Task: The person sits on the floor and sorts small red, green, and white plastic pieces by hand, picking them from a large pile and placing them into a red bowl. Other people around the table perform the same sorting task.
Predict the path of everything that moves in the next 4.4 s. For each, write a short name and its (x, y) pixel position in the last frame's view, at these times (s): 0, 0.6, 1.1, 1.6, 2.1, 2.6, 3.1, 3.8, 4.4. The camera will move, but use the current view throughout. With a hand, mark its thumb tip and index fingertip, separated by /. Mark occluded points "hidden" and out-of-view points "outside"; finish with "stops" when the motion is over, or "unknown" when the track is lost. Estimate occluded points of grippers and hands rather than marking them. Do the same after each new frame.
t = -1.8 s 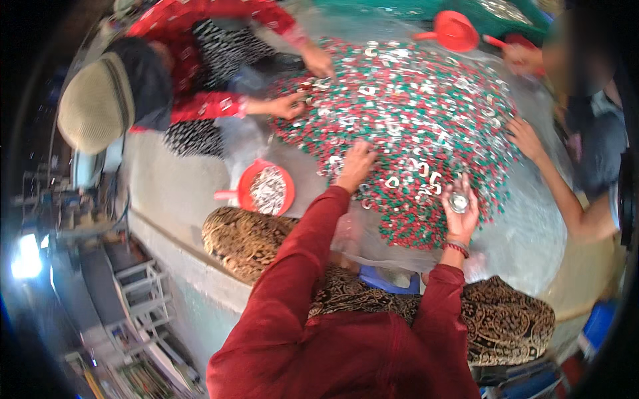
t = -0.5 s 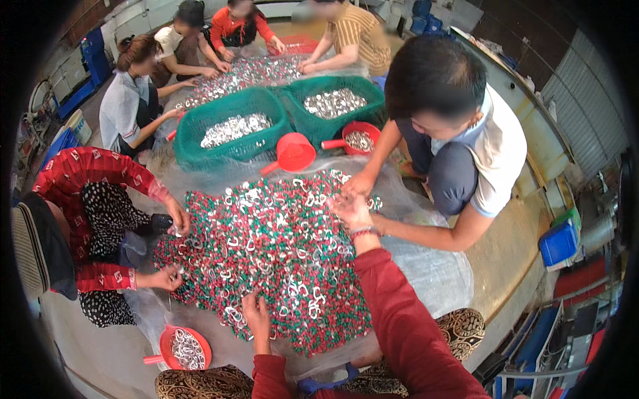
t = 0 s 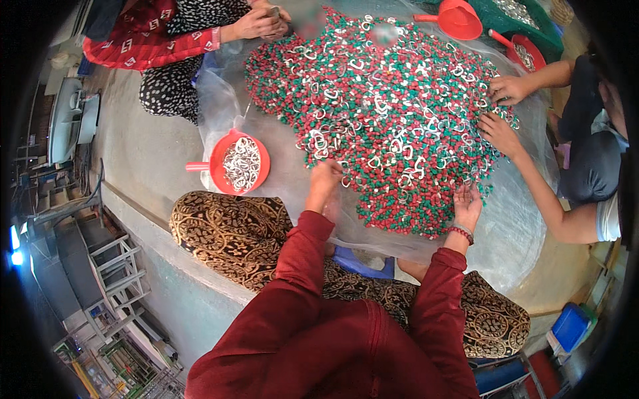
left hand: (342, 178)/(338, 170) (367, 164)/(365, 154) (371, 131)/(378, 138) (383, 165)/(378, 168) (320, 140)/(309, 142) (327, 130)/(330, 133) (340, 182)/(336, 180) (343, 184)/(334, 172) (341, 179)/(335, 172)
right hand: (473, 188)/(471, 183) (398, 185)/(410, 166) (421, 191)/(434, 171) (444, 169)/(448, 160) (421, 160)/(422, 148) (418, 159)/(416, 150) (414, 160)/(412, 152) (419, 164)/(416, 157) (418, 165)/(414, 158)

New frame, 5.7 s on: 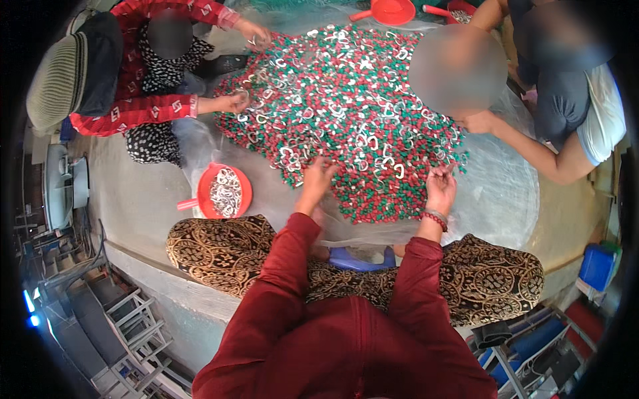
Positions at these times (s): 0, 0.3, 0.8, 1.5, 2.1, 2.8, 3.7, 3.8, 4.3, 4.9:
handful of silver metal rings: (439, 178) (434, 175) (431, 177) (413, 163) (447, 176) (436, 178) (435, 170) (428, 171) (386, 160) (374, 163)
left hand: (333, 166)/(325, 164) (357, 174)/(349, 167) (354, 157)/(349, 151) (364, 154)/(362, 155) (360, 158)/(350, 160) (370, 143)/(367, 143) (375, 182)/(375, 176) (376, 173)/(371, 168) (309, 147)/(301, 140) (362, 149)/(357, 136)
right hand: (447, 169)/(449, 163) (442, 168)/(443, 161) (440, 167)/(441, 159) (406, 154)/(408, 151) (446, 178)/(449, 164) (447, 163)/(440, 146) (443, 163)/(440, 153) (438, 163)/(435, 147) (393, 145)/(380, 139) (385, 146)/(373, 142)

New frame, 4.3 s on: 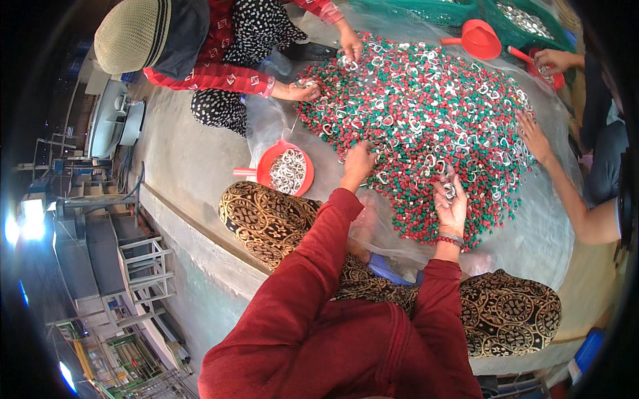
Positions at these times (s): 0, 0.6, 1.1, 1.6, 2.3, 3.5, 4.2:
handful of silver metal rings: (448, 190) (438, 189) (448, 191) (438, 199) (432, 190) (454, 196) (438, 188)
left hand: (381, 156)/(375, 148) (432, 173)/(431, 159) (371, 170)/(367, 164) (415, 161)/(410, 156) (389, 155)/(385, 151) (411, 157)/(405, 158) (371, 155)/(362, 150)
right hand: (458, 177)/(449, 169) (452, 176)/(441, 169) (465, 176)/(451, 168) (444, 179)/(435, 174) (443, 175)/(428, 174) (463, 181)/(454, 181) (453, 168)/(447, 185)

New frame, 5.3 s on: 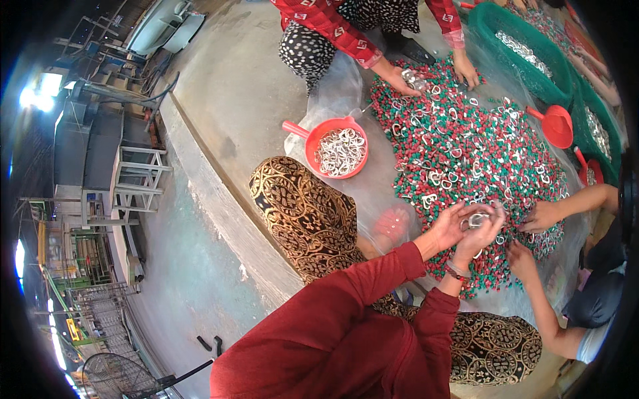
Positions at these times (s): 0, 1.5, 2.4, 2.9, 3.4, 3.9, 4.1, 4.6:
left hand: (462, 203)/(475, 204) (446, 176)/(446, 184) (484, 234)/(480, 232) (467, 194)/(464, 186) (466, 209)/(461, 198) (489, 237)/(492, 228) (471, 216)/(472, 215) (487, 230)/(485, 231)
right hand: (488, 217)/(494, 201) (503, 245)/(506, 235) (480, 291)/(486, 286) (451, 244)/(468, 239) (479, 254)/(488, 250) (507, 248)/(513, 244) (483, 240)/(495, 237) (486, 263)/(482, 256)

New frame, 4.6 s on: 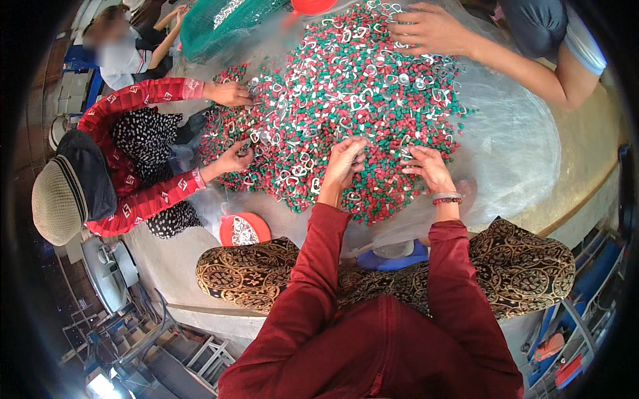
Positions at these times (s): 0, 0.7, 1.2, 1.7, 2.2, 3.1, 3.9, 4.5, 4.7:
small bunch of silver metal rings: (407, 156) (413, 154) (406, 154) (405, 147) (395, 160) (350, 188) (335, 185) (252, 239) (241, 240)
left hand: (362, 142)/(366, 142) (410, 137)/(409, 152) (396, 147)/(395, 151) (387, 150)/(387, 147) (372, 150)/(375, 147) (348, 168)/(351, 175) (333, 162)/(341, 163) (240, 231)/(246, 232) (224, 237)/(229, 237)
right hand: (413, 147)/(405, 147) (419, 153)/(430, 122) (407, 165)/(423, 114) (409, 157)/(433, 115) (400, 165)/(418, 125) (423, 146)/(425, 136) (377, 98)/(381, 81) (337, 176)/(329, 161) (352, 148)/(345, 133)

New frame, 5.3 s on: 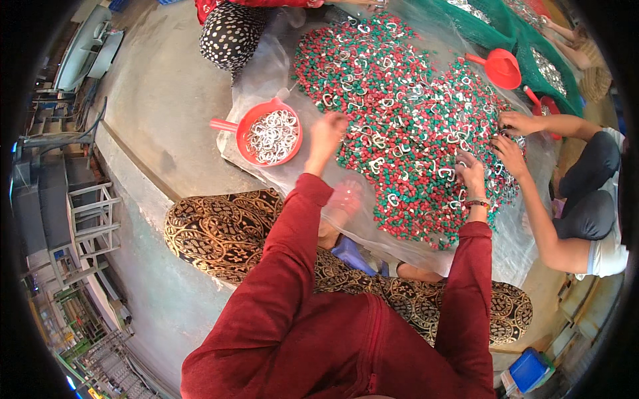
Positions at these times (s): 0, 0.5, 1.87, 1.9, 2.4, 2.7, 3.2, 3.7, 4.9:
handful of silver metal pieces: hidden hidden (385, 169) (387, 167) (396, 171) (395, 159) (412, 169) (427, 179) hidden
silver metal ring: hidden hidden hidden hidden hidden hidden (426, 205) (466, 227) (480, 247)
left hand: (341, 127)/(341, 124) (380, 171)/(375, 167) (391, 164)/(389, 170) (390, 160)/(386, 167) (398, 153)/(402, 154) (408, 148)/(413, 143) (360, 177)/(358, 169) (435, 170)/(428, 172) (442, 211)/(446, 205)
right hand: (457, 166)/(459, 152) (451, 174)/(455, 159) (416, 213)/(420, 207) (416, 212)/(420, 206) (453, 206)/(452, 197) (456, 216)/(459, 207) (422, 199)/(424, 204) (479, 224)/(474, 222) (490, 248)/(491, 243)

